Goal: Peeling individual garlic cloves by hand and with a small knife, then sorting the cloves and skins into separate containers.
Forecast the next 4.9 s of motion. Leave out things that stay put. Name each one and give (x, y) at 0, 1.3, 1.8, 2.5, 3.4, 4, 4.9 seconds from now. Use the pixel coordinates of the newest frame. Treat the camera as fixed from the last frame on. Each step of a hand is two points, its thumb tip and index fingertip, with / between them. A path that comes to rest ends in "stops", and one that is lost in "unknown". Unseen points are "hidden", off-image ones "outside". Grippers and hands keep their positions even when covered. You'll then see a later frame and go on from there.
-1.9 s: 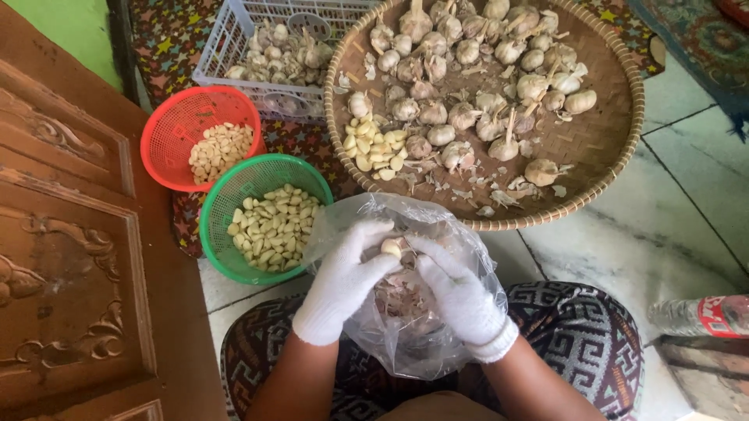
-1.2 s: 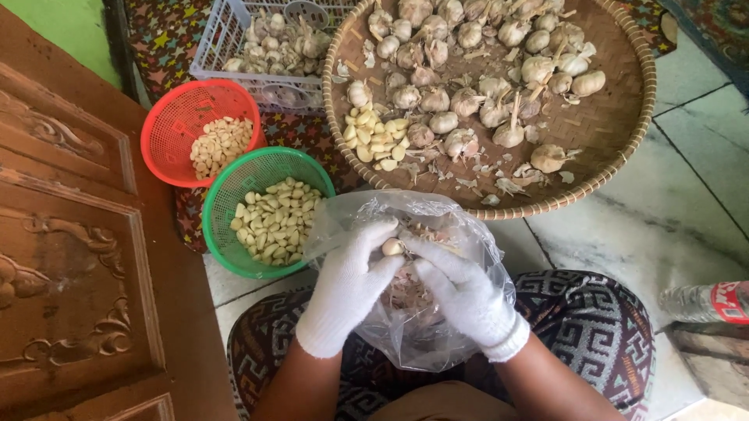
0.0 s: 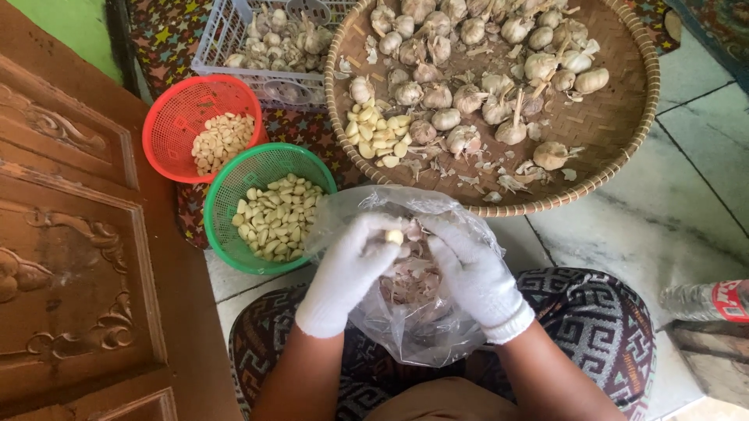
pale peeled garlic clove: (394, 236) (397, 237) (393, 235) (400, 241) (397, 234) (397, 240) (375, 235)
small knife: hidden hidden hidden (414, 248) (411, 246) (411, 248) (459, 231)
left hand: (400, 244)/(401, 225) (401, 245)/(394, 218) (396, 233)/(401, 218) (410, 251)/(409, 229) (406, 245)/(409, 216) (405, 249)/(409, 224) (367, 227)/(383, 213)
right hand: (435, 245)/(420, 223) (427, 255)/(418, 223) (438, 257)/(422, 223) (431, 264)/(413, 237) (421, 266)/(407, 236) (423, 268)/(409, 238) (437, 257)/(437, 226)

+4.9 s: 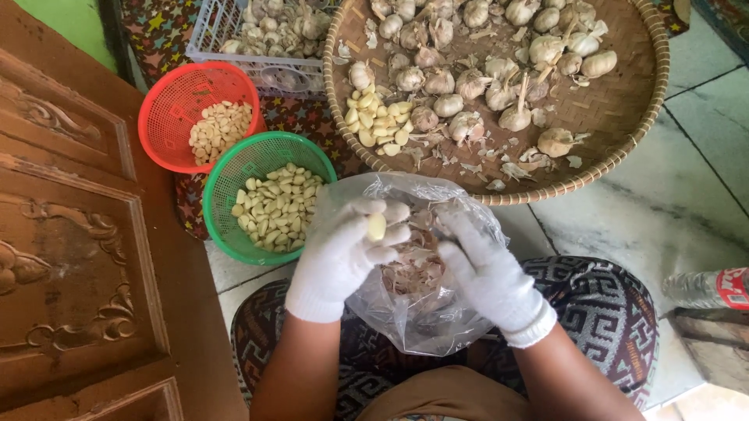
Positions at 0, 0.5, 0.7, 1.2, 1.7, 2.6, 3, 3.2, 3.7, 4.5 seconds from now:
pale peeled garlic clove: (376, 226) (164, 218) (207, 216) hidden hidden hidden hidden hidden hidden hidden
small knife: (461, 222) (493, 210) (536, 134) hidden hidden (465, 227) (433, 254) (420, 252) (414, 259) (409, 257)
garlic clove with pinkish skin: hidden hidden hidden hidden hidden (424, 248) (404, 248) (403, 249) (406, 249) (410, 246)
left hand: (367, 218)/(383, 203) (152, 219)/(148, 200) (190, 199)/(191, 195) (236, 186)/(225, 182) (251, 184)/(245, 178) (429, 265)/(429, 239) (413, 262)/(416, 246) (407, 254)/(407, 240) (406, 259)/(412, 228) (413, 256)/(420, 222)
right hand: (439, 247)/(438, 216) (494, 236)/(479, 206) (518, 146)/(507, 132) (451, 145)/(456, 126) (471, 156)/(460, 119) (422, 265)/(415, 240) (452, 256)/(422, 230) (440, 269)/(415, 241) (435, 286)/(421, 252) (427, 276)/(415, 251)

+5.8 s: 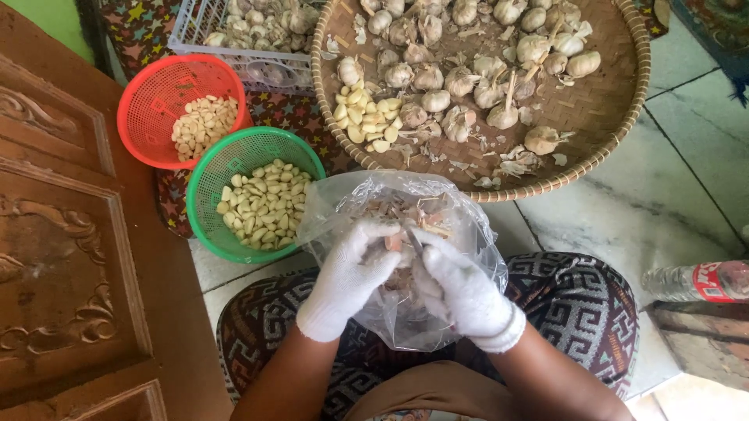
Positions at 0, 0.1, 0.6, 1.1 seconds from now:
small knife: (415, 244) (424, 229) (399, 254) (412, 244)
right hand: (430, 248)/(395, 229) (436, 246)/(407, 222) (417, 271)/(399, 245) (431, 258)/(404, 239)

